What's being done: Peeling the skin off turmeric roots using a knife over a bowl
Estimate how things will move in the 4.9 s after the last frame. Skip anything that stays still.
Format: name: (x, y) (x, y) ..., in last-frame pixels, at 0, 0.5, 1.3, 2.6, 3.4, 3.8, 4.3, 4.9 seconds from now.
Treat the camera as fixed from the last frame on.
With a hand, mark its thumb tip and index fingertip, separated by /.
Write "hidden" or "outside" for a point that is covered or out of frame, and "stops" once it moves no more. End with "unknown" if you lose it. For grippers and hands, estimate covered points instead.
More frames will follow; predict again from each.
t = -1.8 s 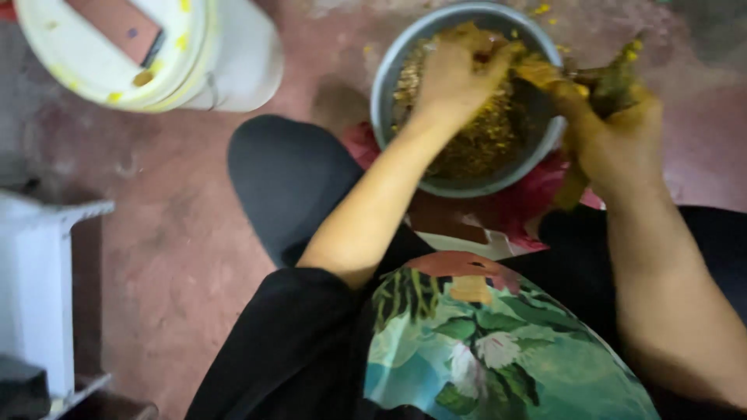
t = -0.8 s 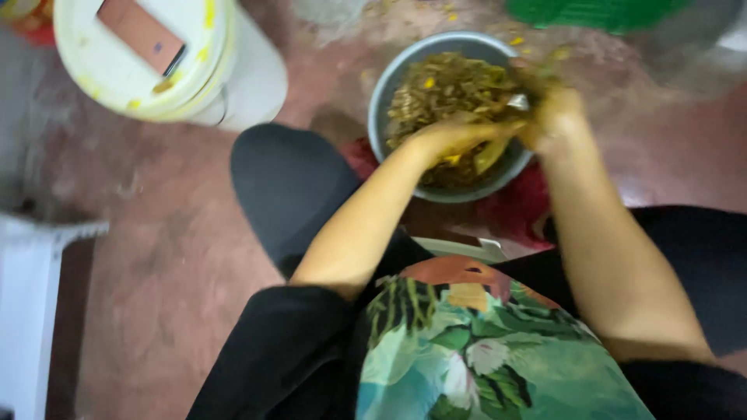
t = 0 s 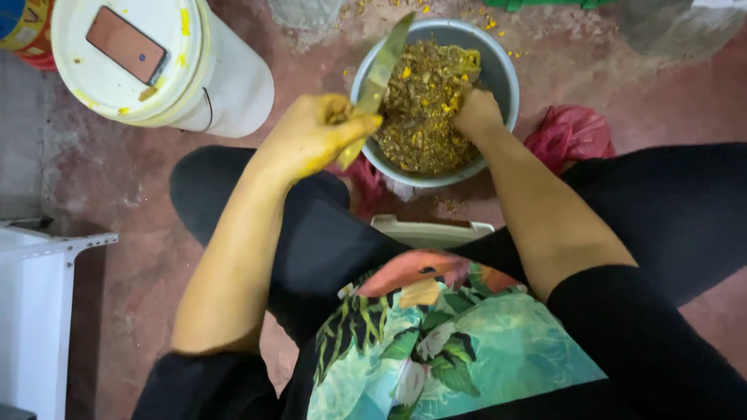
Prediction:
small turmeric-stained knife: (373, 91) (449, 72) hidden (446, 57) (455, 39) (471, 26) (465, 40) (454, 34)
curved turmeric root: (338, 115) (374, 78) (428, 22) (431, 37) (443, 49) (452, 21) (450, 14) (451, 21)
left hand: (375, 124)/(354, 136) (458, 85)/(446, 100) outside outside outside/(467, 14) (455, 50)/outside (458, 43)/outside (454, 58)/outside
right hand: (460, 121)/(467, 111) (484, 34)/(451, 53) outside (455, 60)/(469, 25) (458, 43)/(461, 38) (478, 33)/(476, 26) (471, 49)/(469, 45) (465, 39)/(467, 56)

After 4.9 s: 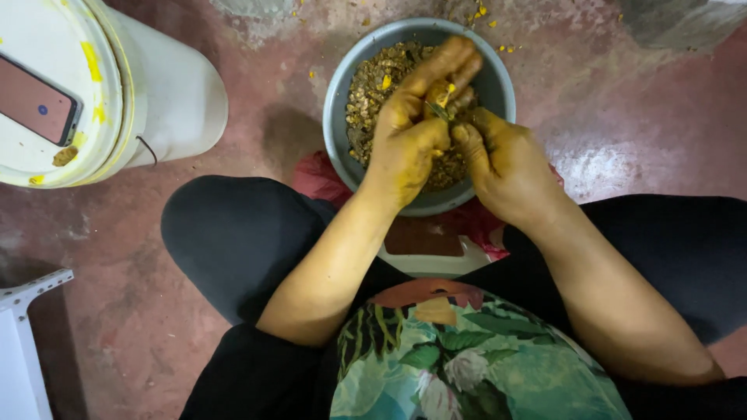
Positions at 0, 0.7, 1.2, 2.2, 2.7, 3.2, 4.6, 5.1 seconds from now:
small turmeric-stained knife: (445, 115) (446, 119) (449, 123) (463, 101) (441, 125) (458, 96) (447, 109) (453, 111)
curved turmeric root: (440, 99) (438, 103) (441, 108) (446, 114) (429, 109) (439, 112) (437, 105) (439, 113)
left hand: (445, 143)/(454, 44) (444, 136)/(428, 35) (441, 144)/(438, 43) (450, 148)/(449, 50) (417, 133)/(458, 56) (437, 153)/(472, 70) (442, 148)/(467, 70) (449, 147)/(455, 80)
right hand: (459, 128)/(460, 139) (461, 131)/(468, 144) (464, 133)/(465, 146) (478, 112)/(477, 136) (453, 138)/(454, 127) (467, 112)/(479, 108) (457, 123)/(471, 116) (468, 109)/(466, 119)

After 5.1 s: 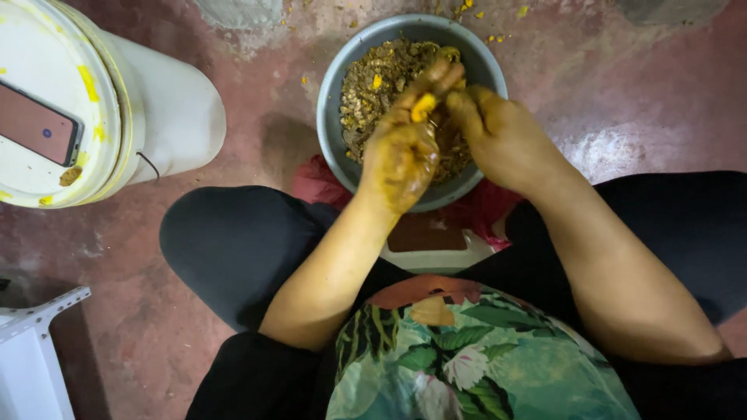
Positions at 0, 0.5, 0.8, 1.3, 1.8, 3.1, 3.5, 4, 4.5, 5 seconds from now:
small turmeric-stained knife: (436, 104) (442, 106) (432, 126) (419, 147) (423, 115) (431, 112) (440, 135) (438, 147) (443, 128) (447, 124)
curved turmeric root: (424, 107) (423, 104) (426, 108) (408, 111) (408, 119) (402, 119) (412, 99) (419, 119) (427, 115) (432, 116)
left hand: (436, 140)/(437, 72) (429, 154)/(453, 71) (427, 161)/(457, 77) (358, 69)/(440, 67) (353, 76)/(436, 64) (362, 89)/(424, 94) (416, 158)/(453, 37) (403, 171)/(465, 89) (417, 162)/(467, 84) (420, 166)/(474, 85)
right hand: (450, 101)/(451, 111) (446, 120)/(459, 100) (443, 135)/(441, 129) (432, 159)/(432, 143) (434, 129)/(446, 117) (441, 126)/(453, 111) (454, 143)/(448, 149) (452, 158)/(454, 175) (453, 144)/(459, 122) (455, 138)/(457, 125)

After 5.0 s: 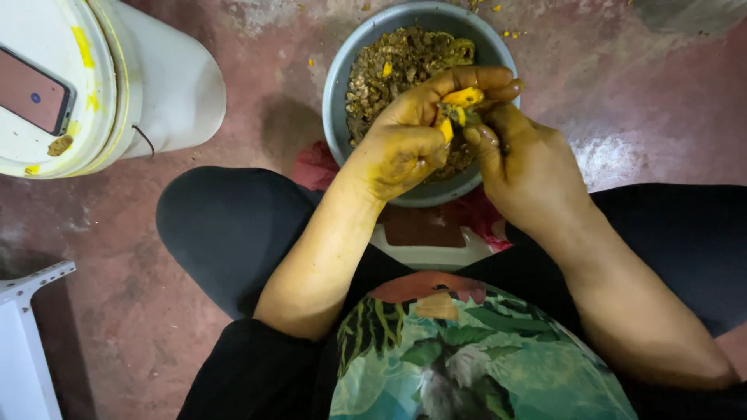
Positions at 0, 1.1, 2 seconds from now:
curved turmeric root: (454, 107) (431, 91) (435, 99)
left hand: (437, 159)/(502, 77) (416, 131)/(467, 27) (425, 143)/(476, 50)
right hand: (474, 133)/(476, 119) (466, 139)/(456, 132) (477, 116)/(496, 106)

